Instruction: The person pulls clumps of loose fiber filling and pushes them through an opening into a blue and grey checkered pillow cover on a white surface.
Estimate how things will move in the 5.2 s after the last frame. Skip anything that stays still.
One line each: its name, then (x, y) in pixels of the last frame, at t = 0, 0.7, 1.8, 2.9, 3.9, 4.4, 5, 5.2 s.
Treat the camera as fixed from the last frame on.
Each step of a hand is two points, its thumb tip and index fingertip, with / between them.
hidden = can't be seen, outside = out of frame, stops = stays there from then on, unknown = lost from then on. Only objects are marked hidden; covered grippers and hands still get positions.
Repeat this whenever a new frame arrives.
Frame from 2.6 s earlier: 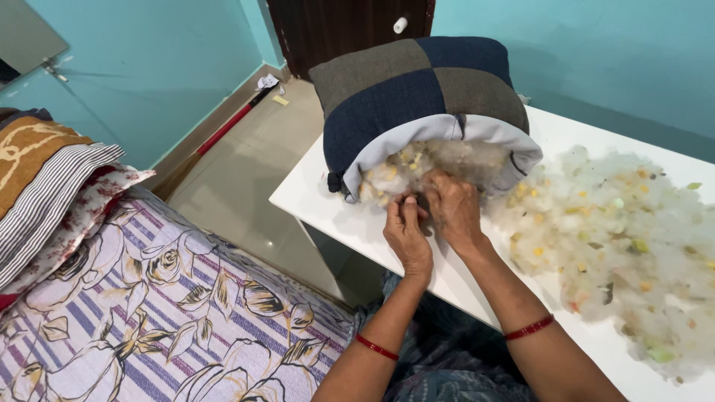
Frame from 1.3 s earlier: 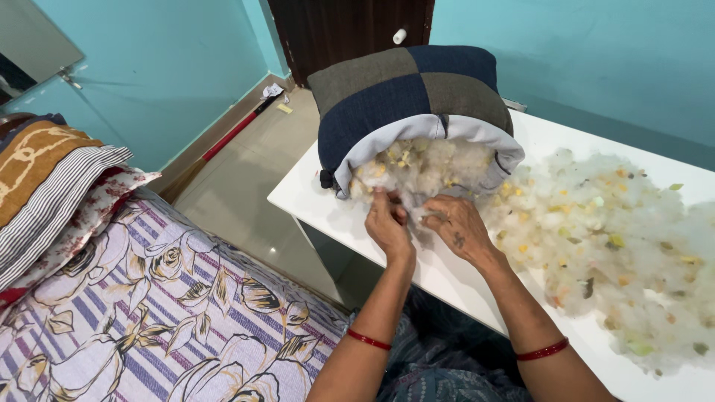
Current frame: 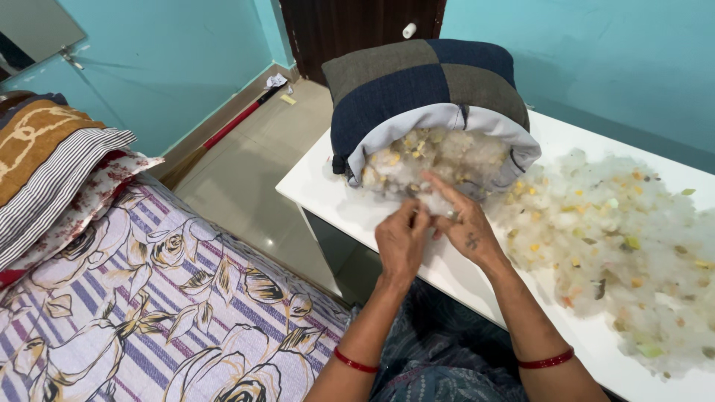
clump of white fiber filling: (438, 204) (445, 195) (448, 200) (441, 205) (429, 195) (448, 190) (440, 194) (437, 194)
left hand: (422, 210)/(421, 212) (392, 183)/(391, 169) (390, 196)/(387, 187) (420, 211)/(417, 205) (410, 202)/(405, 195) (408, 189)/(397, 163) (427, 202)/(427, 186) (418, 201)/(416, 177)
right hand: (438, 221)/(426, 177) (424, 202)/(425, 194) (432, 202)/(434, 195) (425, 218)/(434, 174) (416, 207)/(420, 167) (429, 198)/(433, 191) (434, 202)/(423, 179) (431, 201)/(429, 186)

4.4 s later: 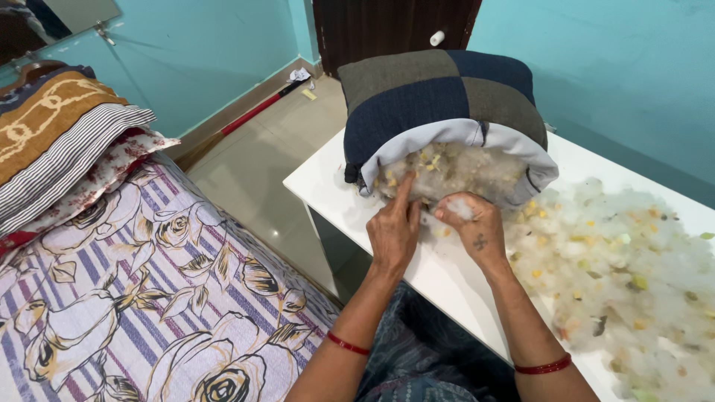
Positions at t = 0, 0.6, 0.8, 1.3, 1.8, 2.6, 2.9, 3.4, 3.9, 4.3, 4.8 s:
clump of white fiber filling: (457, 209) (448, 212) (445, 212) (451, 219) (446, 219) (455, 216) (453, 222) (453, 222) (453, 231) (453, 231) (454, 239)
left hand: (417, 203)/(408, 175) (434, 218)/(436, 203) (425, 216)/(426, 192) (406, 203)/(385, 166) (425, 226)/(432, 212) (430, 209)/(425, 208) (438, 224)/(435, 222) (432, 180)/(426, 179) (437, 231)/(435, 225) (443, 192)/(431, 193) (449, 223)/(449, 219)
right hand: (437, 214)/(441, 208) (441, 218)/(433, 195) (438, 217)/(438, 202) (441, 229)/(451, 213) (446, 239)/(447, 189) (447, 223)/(451, 194) (441, 229)/(446, 217) (450, 229)/(451, 213) (451, 231)/(447, 215) (450, 229)/(456, 222) (459, 232)/(453, 220)

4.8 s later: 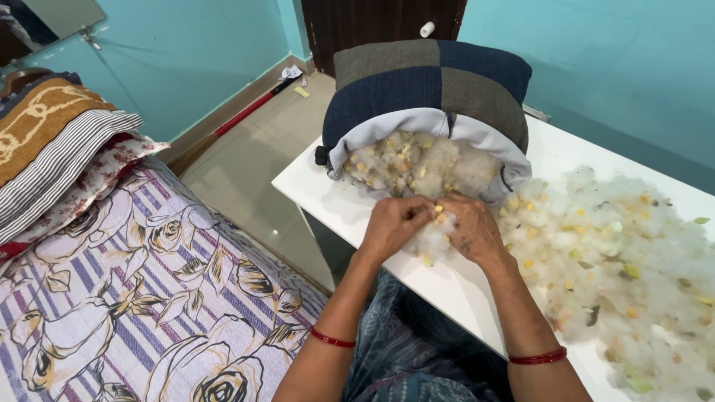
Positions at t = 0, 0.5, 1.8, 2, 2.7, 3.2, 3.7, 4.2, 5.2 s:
clump of white fiber filling: (437, 228) (442, 217) (458, 213) (500, 222) hidden hidden hidden hidden hidden
left hand: (430, 212)/(431, 208) (424, 191)/(424, 191) (459, 219)/(453, 195) (505, 243)/(498, 206) (667, 242)/(669, 191) (595, 278)/(595, 251) (621, 268)/(620, 241) (555, 236)/(556, 226) (421, 197)/(416, 174)
right hand: (442, 221)/(436, 209) (449, 212)/(451, 186) (458, 213)/(462, 192) (498, 233)/(509, 210) (707, 279)/outside (636, 295)/(662, 260) (714, 276)/outside (683, 255)/(691, 249) (437, 203)/(440, 204)

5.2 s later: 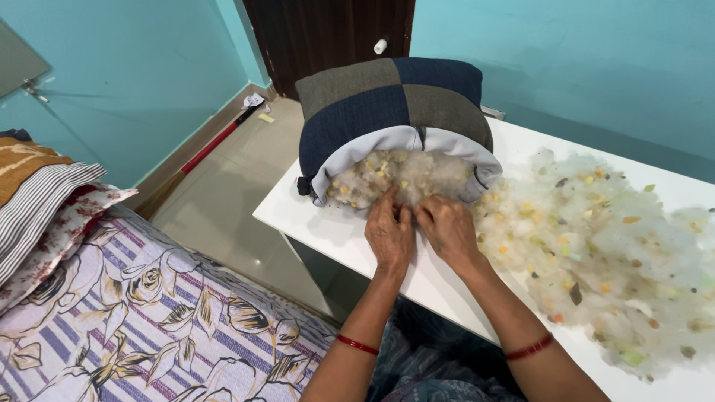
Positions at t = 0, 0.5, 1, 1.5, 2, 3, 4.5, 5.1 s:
left hand: (403, 208)/(395, 186) (399, 211)/(390, 185) (396, 211)/(393, 189) (394, 217)/(390, 186) (395, 215)/(395, 191) (415, 221)/(423, 202) (414, 219)/(418, 194) (414, 220)/(417, 193)
right hand: (420, 212)/(423, 213) (406, 202)/(420, 200) (427, 234)/(430, 233) (405, 203)/(405, 199) (432, 237)/(429, 229) (443, 223)/(441, 198) (443, 226)/(444, 190) (444, 212)/(454, 168)

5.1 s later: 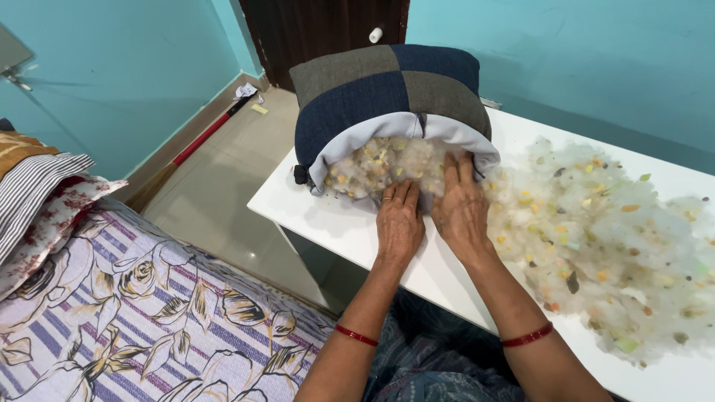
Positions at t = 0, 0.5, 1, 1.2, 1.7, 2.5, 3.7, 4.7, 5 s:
clump of white fiber filling: hidden hidden (425, 191) (426, 197) (430, 218) (429, 212) (430, 209) stops
left hand: (411, 210)/(414, 183) (412, 209)/(415, 183) (410, 177)/(400, 173) (408, 177)/(404, 174) (414, 208)/(412, 205) (419, 205)/(417, 199) (399, 186)/(394, 181) (394, 199)/(391, 189) (388, 180)/(384, 187)
right hand: (441, 201)/(451, 157) (434, 226)/(427, 203) (427, 197)/(425, 170) (426, 207)/(423, 188) (422, 220)/(419, 205) (422, 219)/(414, 192) (420, 217)/(424, 205) (425, 218)/(420, 196) (425, 219)/(423, 196)

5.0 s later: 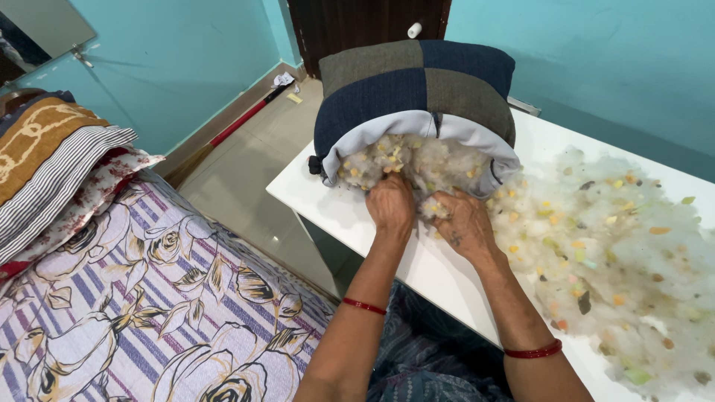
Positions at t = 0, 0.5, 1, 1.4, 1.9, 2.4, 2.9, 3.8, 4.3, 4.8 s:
clump of white fiber filling: (435, 209) (433, 214) (430, 214) (421, 208) (425, 212) (419, 209) (414, 212) (411, 209) (410, 207) (425, 205)
left hand: (401, 179)/(397, 186) (422, 220)/(420, 216) (372, 195)/(360, 177) (395, 205)/(394, 199) (372, 196)/(353, 177) (367, 179)/(365, 178) (392, 225)/(401, 211) (359, 205)/(339, 197) (384, 214)/(380, 208) (409, 231)/(412, 198)
right hand: (433, 221)/(434, 198) (444, 223)/(424, 197) (434, 224)/(432, 198) (422, 225)/(416, 191) (427, 223)/(424, 209) (406, 219)/(414, 204) (413, 215)/(410, 200) (396, 222)/(413, 203) (402, 223)/(409, 192) (430, 211)/(417, 189)

